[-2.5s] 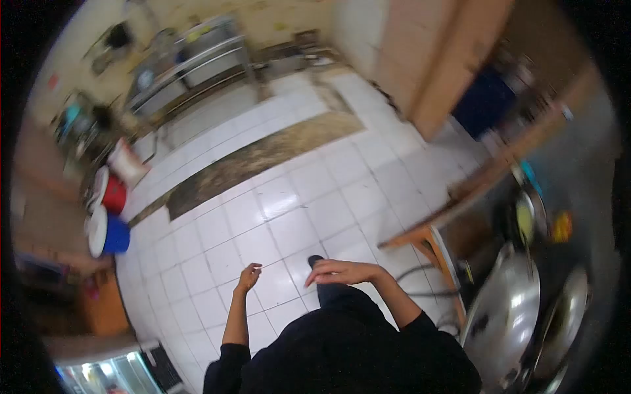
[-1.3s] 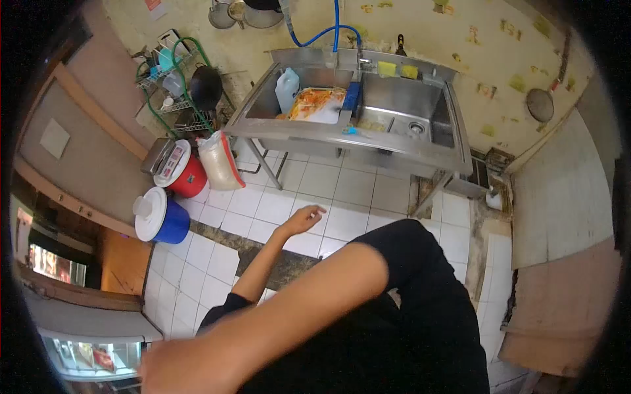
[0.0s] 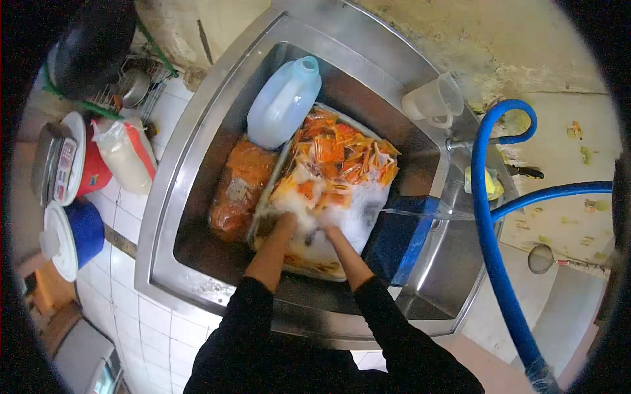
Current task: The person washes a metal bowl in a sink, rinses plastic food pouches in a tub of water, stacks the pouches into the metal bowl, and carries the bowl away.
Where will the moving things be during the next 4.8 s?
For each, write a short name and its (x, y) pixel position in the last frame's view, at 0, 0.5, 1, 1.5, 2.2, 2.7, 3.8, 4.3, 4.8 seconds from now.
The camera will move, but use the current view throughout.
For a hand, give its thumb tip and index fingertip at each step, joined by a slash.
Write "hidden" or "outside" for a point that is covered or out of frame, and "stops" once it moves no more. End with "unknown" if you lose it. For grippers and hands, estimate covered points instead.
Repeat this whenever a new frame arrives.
left hand: (311, 220)/(302, 198) (335, 170)/(343, 136) (340, 157)/(323, 156) (341, 155)/(338, 126) (318, 224)/(312, 177) (308, 204)/(297, 193) (317, 211)/(312, 211) (352, 187)/(344, 158) (336, 156)/(330, 142)
right hand: (311, 207)/(324, 196) (342, 173)/(364, 152) (348, 172)/(365, 159) (342, 149)/(365, 135) (336, 224)/(363, 193) (314, 189)/(332, 179) (327, 212)/(326, 217) (356, 195)/(371, 175) (341, 163)/(351, 155)

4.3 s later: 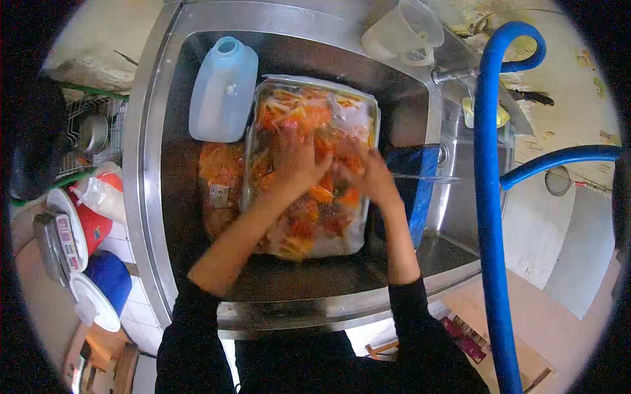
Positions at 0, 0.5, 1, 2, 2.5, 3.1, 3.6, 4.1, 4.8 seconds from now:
round metal bowl: hidden hidden (330, 124) (332, 119) (324, 132) (330, 161) (343, 183) (335, 200) (329, 220)
yellow sponge: (470, 111) (470, 111) (470, 111) (470, 111) (470, 111) (470, 111) (479, 91) (408, 226) (308, 233)
left hand: (331, 159)/(312, 128) (308, 122)/(298, 108) (304, 150)/(297, 114) (306, 130)/(300, 105) (300, 145)/(291, 111) (316, 180)/(300, 133) (322, 203)/(305, 160) (306, 199)/(297, 185) (300, 219)/(301, 194)
right hand: (336, 170)/(349, 139) (317, 126)/(326, 113) (352, 152)/(354, 130) (364, 167)/(369, 152) (307, 165)/(302, 140) (494, 159)/(497, 155) (483, 98)/(489, 93) (409, 230)/(416, 212) (308, 235)/(309, 220)

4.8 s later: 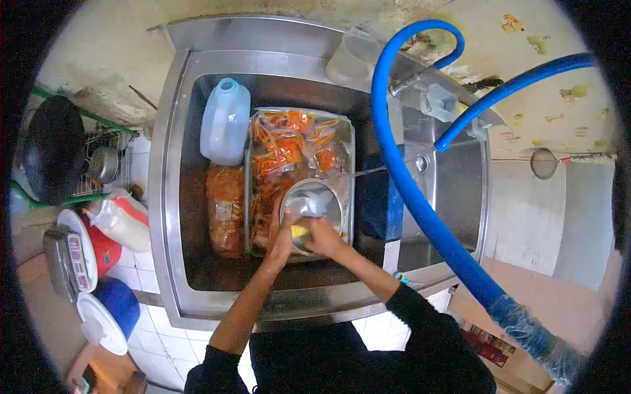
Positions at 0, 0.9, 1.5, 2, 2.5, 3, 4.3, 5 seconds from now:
round metal bowl: (312, 210) (315, 231) (319, 222) (309, 228) (319, 220) (312, 216) (317, 189) (330, 212)
yellow sponge: (300, 231) (308, 231) (301, 207) hidden hidden hidden (306, 203) (432, 172)
left hand: (287, 207)/(289, 194) (307, 206)/(306, 198) (296, 216)/(290, 204) (290, 217)/(285, 205) (301, 196)/(306, 197) (285, 213)/(283, 212) (297, 212)/(306, 210) (313, 223)/(317, 217)
right hand: (298, 228)/(298, 216) (313, 233)/(297, 227) (305, 221)/(311, 209) (299, 254)/(289, 242) (310, 241)/(315, 236) (290, 224)/(292, 198) (312, 212)/(312, 199) (424, 178)/(434, 170)

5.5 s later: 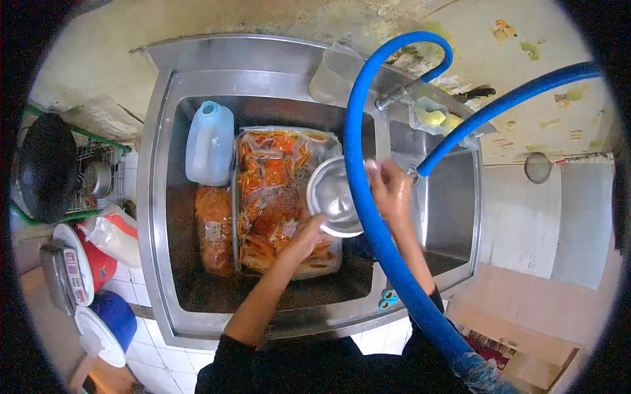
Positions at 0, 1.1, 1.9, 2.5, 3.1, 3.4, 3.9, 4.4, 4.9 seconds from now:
round metal bowl: (338, 197) (357, 195) (365, 180) (364, 186) (361, 189) (348, 180) (336, 207) (359, 189) (370, 189)
left hand: (326, 215)/(327, 209) (327, 171)/(328, 174) (334, 168)/(350, 180) (334, 157)/(346, 166) (334, 180)/(342, 182) (325, 169)/(331, 160) (307, 174)/(309, 169) (340, 150)/(340, 174) (347, 151)/(349, 172)
right hand: (368, 170)/(369, 172) (365, 159)/(368, 178) (361, 186)/(370, 171) (402, 163)/(389, 176) (338, 214)/(340, 199) (325, 205)/(325, 189) (338, 214)/(344, 206) (399, 174)/(393, 179) (412, 169)/(408, 165)

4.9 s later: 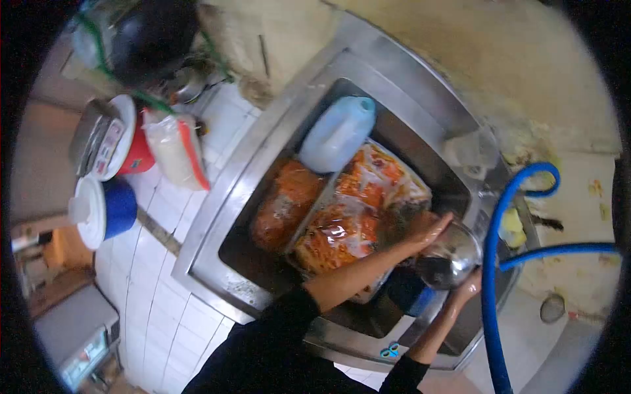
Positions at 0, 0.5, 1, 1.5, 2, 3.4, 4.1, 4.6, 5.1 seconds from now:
round metal bowl: (447, 255) (428, 242) (404, 245) (421, 258) (417, 277) (336, 89) stops
bunch of orange food pouches: hidden hidden hidden hidden hidden hidden (380, 217) (364, 211) (404, 241)
left hand: (453, 217)/(439, 233) (420, 229)/(421, 231) (412, 211)/(400, 227) (416, 214)/(422, 250) (452, 258)/(432, 242) (310, 160)/(305, 155) (381, 186)/(390, 153) (377, 196)/(372, 183) (416, 229)/(418, 227)
right hand: (485, 259)/(481, 253) (410, 249)/(414, 234) (415, 265)/(418, 257) (426, 262)/(429, 269) (449, 287)/(443, 281) (350, 174)/(366, 171) (380, 211)/(390, 205) (378, 199)/(379, 199) (415, 239)/(413, 233)

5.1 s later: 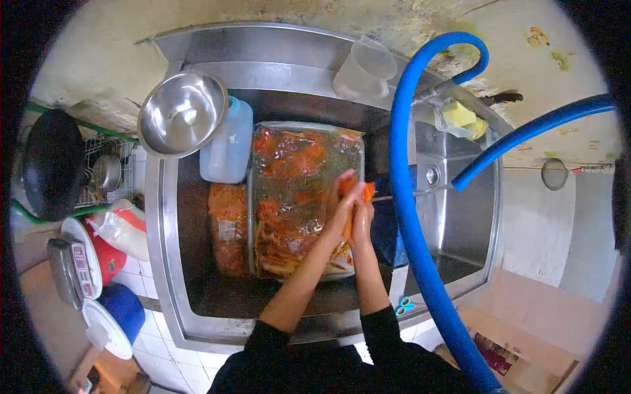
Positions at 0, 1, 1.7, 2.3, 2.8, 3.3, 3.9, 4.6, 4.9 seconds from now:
bunch of orange food pouches: (355, 197) (403, 188) (409, 181) (377, 205) (230, 102) (187, 121) stops
bunch of orange food pouches: hidden hidden hidden hidden hidden (282, 221) (301, 210) (326, 203) (361, 202)
left hand: (351, 184)/(355, 179) (384, 178)/(392, 178) (416, 182)/(413, 169) (307, 185)/(290, 174) (169, 154)/(159, 157) (174, 149)/(166, 147) (275, 203)/(285, 205) (318, 195)/(320, 189) (377, 204)/(358, 181)
right hand: (358, 193)/(353, 188) (387, 187)/(400, 172) (420, 186)/(403, 177) (368, 211)/(366, 192) (192, 122)/(191, 95) (313, 128)/(349, 136) (291, 180)/(292, 165) (318, 199)/(326, 190) (381, 183)/(367, 183)

